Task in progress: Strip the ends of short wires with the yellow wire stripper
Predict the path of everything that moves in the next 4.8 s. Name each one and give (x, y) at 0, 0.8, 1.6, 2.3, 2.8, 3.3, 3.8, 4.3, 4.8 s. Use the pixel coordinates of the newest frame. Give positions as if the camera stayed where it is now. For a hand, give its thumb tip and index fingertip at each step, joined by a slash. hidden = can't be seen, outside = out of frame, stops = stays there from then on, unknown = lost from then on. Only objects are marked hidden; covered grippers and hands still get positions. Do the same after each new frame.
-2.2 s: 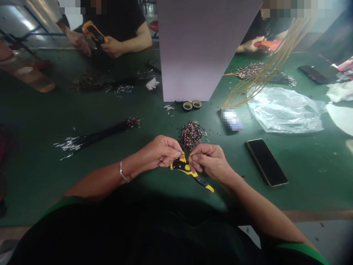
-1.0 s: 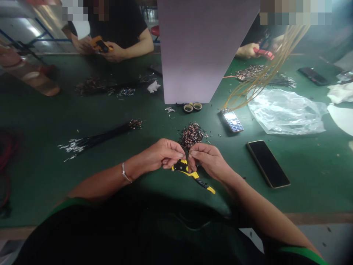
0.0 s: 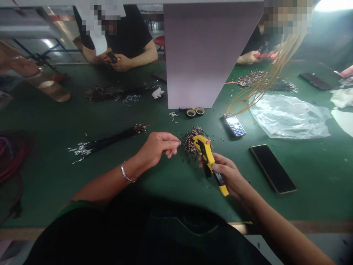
yellow and black wire stripper: (208, 157) (201, 155) (197, 159) (203, 164) (204, 166) (203, 165) (204, 163) stops
short black wire: (181, 143) (182, 144) (181, 148) (183, 151) (182, 154) (182, 154) (184, 152) (181, 149) (182, 150)
left hand: (180, 144)/(179, 145) (182, 144)/(180, 147) (183, 149)/(180, 151) (181, 153)/(182, 155) (180, 155)/(180, 156) (180, 155)/(181, 157) (182, 153)/(182, 155) (180, 151)/(179, 153) (182, 153)/(176, 154)
right hand: (210, 168)/(202, 160) (203, 175)/(192, 157) (196, 178)/(189, 165) (198, 181)/(192, 171) (199, 184)/(196, 178) (198, 181)/(199, 177) (198, 179)/(197, 174) (203, 180)/(194, 166) (204, 183)/(194, 169)

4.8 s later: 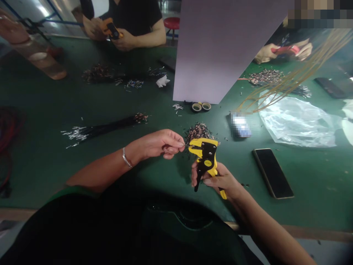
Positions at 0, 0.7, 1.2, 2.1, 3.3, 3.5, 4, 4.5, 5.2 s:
yellow and black wire stripper: (208, 160) (207, 162) (207, 164) (202, 165) (209, 160) (214, 156) (214, 157) (212, 157) (216, 154)
short black wire: (185, 146) (186, 146) (186, 149) (184, 148) (185, 144) (184, 141) (187, 141) (188, 141) (194, 159)
left hand: (184, 149)/(178, 150) (186, 149)/(178, 150) (186, 152)/(178, 153) (185, 150)/(181, 152) (182, 144)/(181, 146) (183, 143)/(182, 144) (185, 143)/(185, 143) (186, 144)/(186, 142) (193, 161)/(194, 161)
right hand: (206, 183)/(195, 167) (204, 184)/(193, 169) (201, 183)/(195, 172) (193, 178)/(195, 175) (198, 172)/(199, 166) (204, 170)/(203, 161) (209, 172)/(203, 161) (211, 175)/(201, 163) (204, 168)/(204, 159)

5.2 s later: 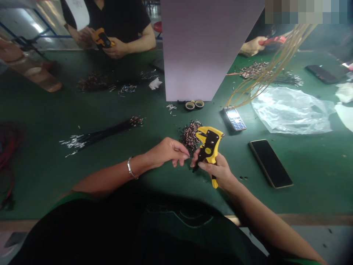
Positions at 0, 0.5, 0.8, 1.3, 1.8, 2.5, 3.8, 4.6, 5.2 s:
yellow and black wire stripper: (209, 149) (205, 155) (205, 155) (207, 155) (203, 155) (202, 155) (201, 158) (201, 161) (199, 162)
short black wire: (189, 156) (192, 166) (191, 165) (191, 164) (185, 158) (177, 138) (181, 144) stops
left hand: (188, 158)/(189, 158) (191, 167)/(193, 169) (189, 167)/(191, 169) (186, 166)/(190, 168) (182, 157)/(185, 161) (176, 141)/(176, 139) (181, 147)/(181, 146) stops
right hand: (198, 164)/(198, 155) (193, 167)/(195, 165) (192, 168)/(195, 164) (193, 167)/(196, 163) (193, 170)/(194, 160) (196, 173)/(190, 157) (195, 179)/(187, 165) (193, 179)/(192, 175) (190, 176)/(192, 174)

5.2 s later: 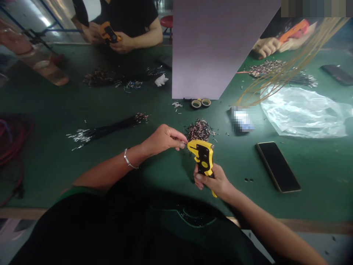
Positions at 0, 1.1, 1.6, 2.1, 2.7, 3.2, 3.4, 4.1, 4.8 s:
yellow and black wire stripper: (205, 161) (210, 154) (212, 154) (209, 151) (188, 168) (191, 169) stops
short black wire: (186, 144) (187, 141) (187, 139) (183, 135) (183, 136) (188, 144) (189, 145) (193, 147) (189, 144)
left hand: (184, 146)/(188, 143) (184, 143)/(186, 141) (186, 141)/(185, 140) (183, 136)/(183, 135) (182, 138)/(182, 137) (187, 146)/(187, 145) (187, 148)/(187, 147) (190, 150)/(192, 148) (186, 146)/(186, 151)
right hand: (194, 175)/(197, 173) (199, 173)/(197, 165) (203, 173)/(198, 161) (204, 166)/(199, 157) (194, 173)/(197, 168) (196, 147)/(190, 148) (198, 148)/(191, 151) (198, 149)/(194, 154) (209, 140)/(206, 144)

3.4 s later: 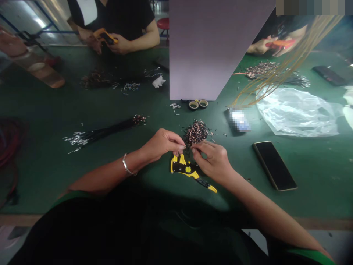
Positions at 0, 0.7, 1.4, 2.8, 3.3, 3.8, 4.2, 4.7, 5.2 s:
yellow and black wire stripper: (189, 170) (189, 170) (189, 170) (189, 170) (189, 170) (189, 169) (189, 169) (188, 168) (196, 164)
short black wire: (188, 146) (192, 148) (187, 146) (187, 144) (188, 147) (189, 149) (190, 151) (186, 144) (182, 136)
left hand: (185, 149)/(186, 148) (189, 151)/(191, 150) (184, 148)/(185, 152) (186, 148)/(187, 149) (185, 168)/(191, 165) (186, 175)/(179, 178) (187, 152)/(188, 156) (184, 145)/(184, 145) (181, 136)/(180, 137)
right hand: (196, 149)/(190, 152) (196, 151)/(192, 156) (207, 141)/(204, 145) (194, 152)/(187, 141) (168, 174)/(162, 150) (166, 178)/(165, 152) (192, 184)/(192, 160) (193, 177)/(193, 161) (203, 174)/(201, 162)

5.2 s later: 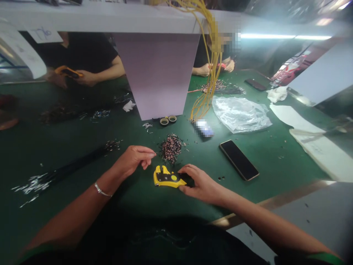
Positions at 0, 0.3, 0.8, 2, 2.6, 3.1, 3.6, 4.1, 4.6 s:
yellow and black wire stripper: (174, 179) (182, 159) (179, 153) (183, 156) (194, 151) (183, 163) (178, 162) stops
short black wire: (156, 155) (158, 156) (165, 164) (168, 168) (166, 166) (155, 153) stops
left hand: (155, 155)/(155, 156) (157, 159)/(157, 158) (164, 168)/(163, 171) (166, 170)/(166, 168) (166, 168)/(166, 167) (154, 156)/(154, 154) stops
right hand: (182, 187)/(178, 176) (181, 174)/(177, 164) (175, 175)/(170, 158) (181, 178)/(174, 161) (189, 174)/(182, 158) (178, 182)/(174, 167) (177, 183)/(171, 167) (178, 184)/(170, 167) (180, 186)/(169, 169)

